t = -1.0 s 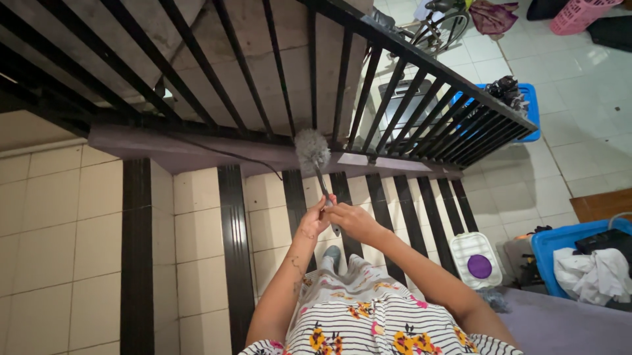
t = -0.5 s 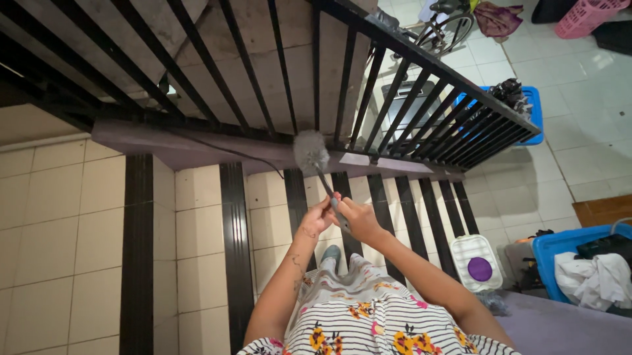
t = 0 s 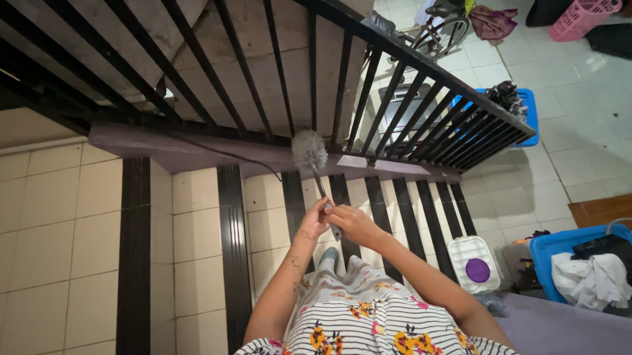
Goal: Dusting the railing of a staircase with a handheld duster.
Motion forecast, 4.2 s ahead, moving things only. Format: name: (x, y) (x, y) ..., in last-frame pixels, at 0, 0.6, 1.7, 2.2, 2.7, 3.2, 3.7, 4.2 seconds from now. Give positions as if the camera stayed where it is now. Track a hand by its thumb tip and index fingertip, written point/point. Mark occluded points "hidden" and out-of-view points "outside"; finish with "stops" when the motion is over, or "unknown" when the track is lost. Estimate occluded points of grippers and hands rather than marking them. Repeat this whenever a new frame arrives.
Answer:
grey fluffy duster: (313, 164) (334, 203) (318, 167) (317, 164) (315, 165) (316, 161) stops
left hand: (327, 193)/(330, 196) (344, 208)/(352, 208) (329, 193)/(343, 189) (326, 191)/(333, 189) stops
right hand: (337, 225)/(329, 221) (358, 233)/(344, 226) (346, 218)/(334, 213) (338, 218)/(325, 210) (332, 216)/(332, 205) (333, 217)/(340, 209) (343, 215)/(331, 209) (332, 218)/(333, 211)

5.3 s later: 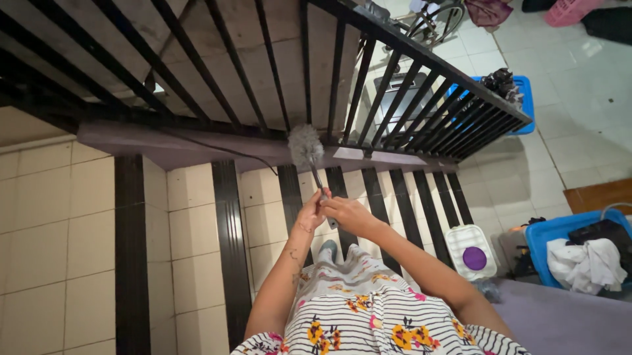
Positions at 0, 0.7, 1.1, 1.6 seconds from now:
grey fluffy duster: (310, 161) (312, 160) (316, 165) (340, 191)
left hand: (321, 182)/(329, 184) (320, 186)/(326, 188) (328, 197)/(333, 197) (340, 206)/(350, 206)
right hand: (334, 217)/(324, 213) (332, 217)/(319, 210) (329, 231)/(330, 225) (335, 233)/(335, 225)

